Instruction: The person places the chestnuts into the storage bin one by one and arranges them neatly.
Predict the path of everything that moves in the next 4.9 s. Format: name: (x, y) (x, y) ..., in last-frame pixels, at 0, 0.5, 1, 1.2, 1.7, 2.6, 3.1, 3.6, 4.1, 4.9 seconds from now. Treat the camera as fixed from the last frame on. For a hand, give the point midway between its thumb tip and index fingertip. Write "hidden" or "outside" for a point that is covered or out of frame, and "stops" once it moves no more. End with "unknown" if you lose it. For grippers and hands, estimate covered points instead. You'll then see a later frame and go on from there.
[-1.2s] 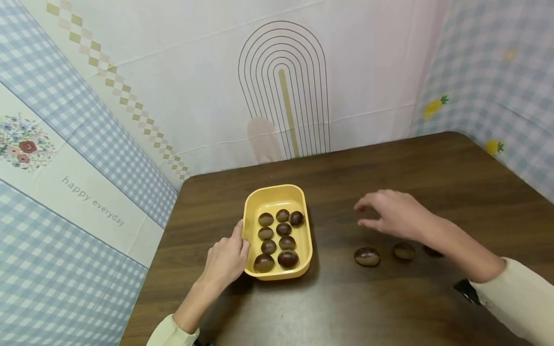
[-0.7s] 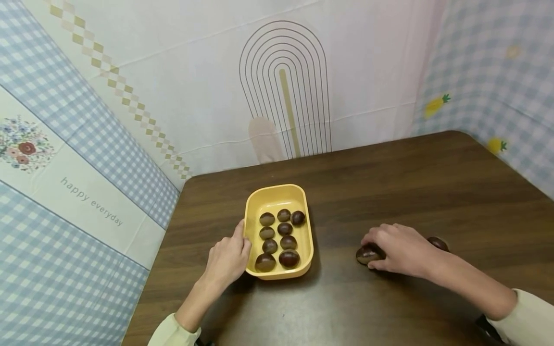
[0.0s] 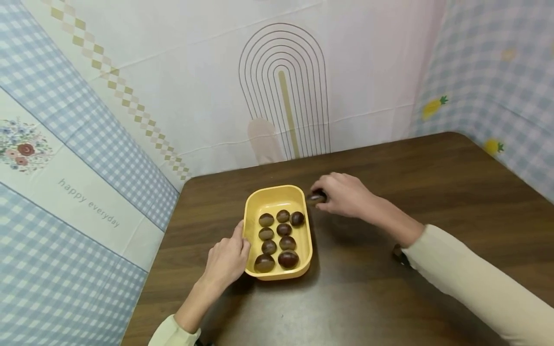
glossy two-tone brown chestnut: (317, 198) (278, 200) (276, 207) (278, 209) (283, 206) stops
small brown chestnut: (403, 250) (403, 250) (403, 250) (403, 250) (403, 250) (403, 250) (402, 244) (341, 190) (271, 202) (265, 207)
right hand: (317, 200) (282, 199) (280, 206) (283, 204) (287, 189) (398, 244) (401, 247) (339, 193) (277, 203) (271, 203)

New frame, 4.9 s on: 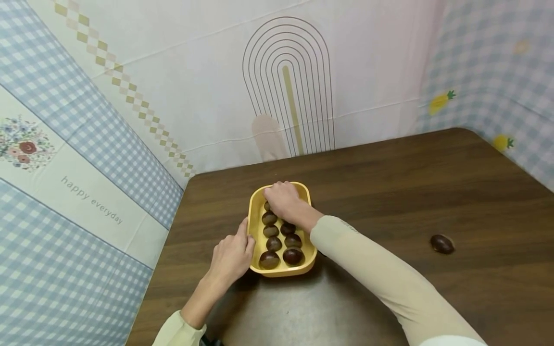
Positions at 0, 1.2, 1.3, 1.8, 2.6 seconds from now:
dark brown chestnut: (442, 244) (442, 244) (442, 244) (447, 239) (303, 194)
right hand: (275, 201) (424, 223) (436, 232) (440, 239) (304, 198)

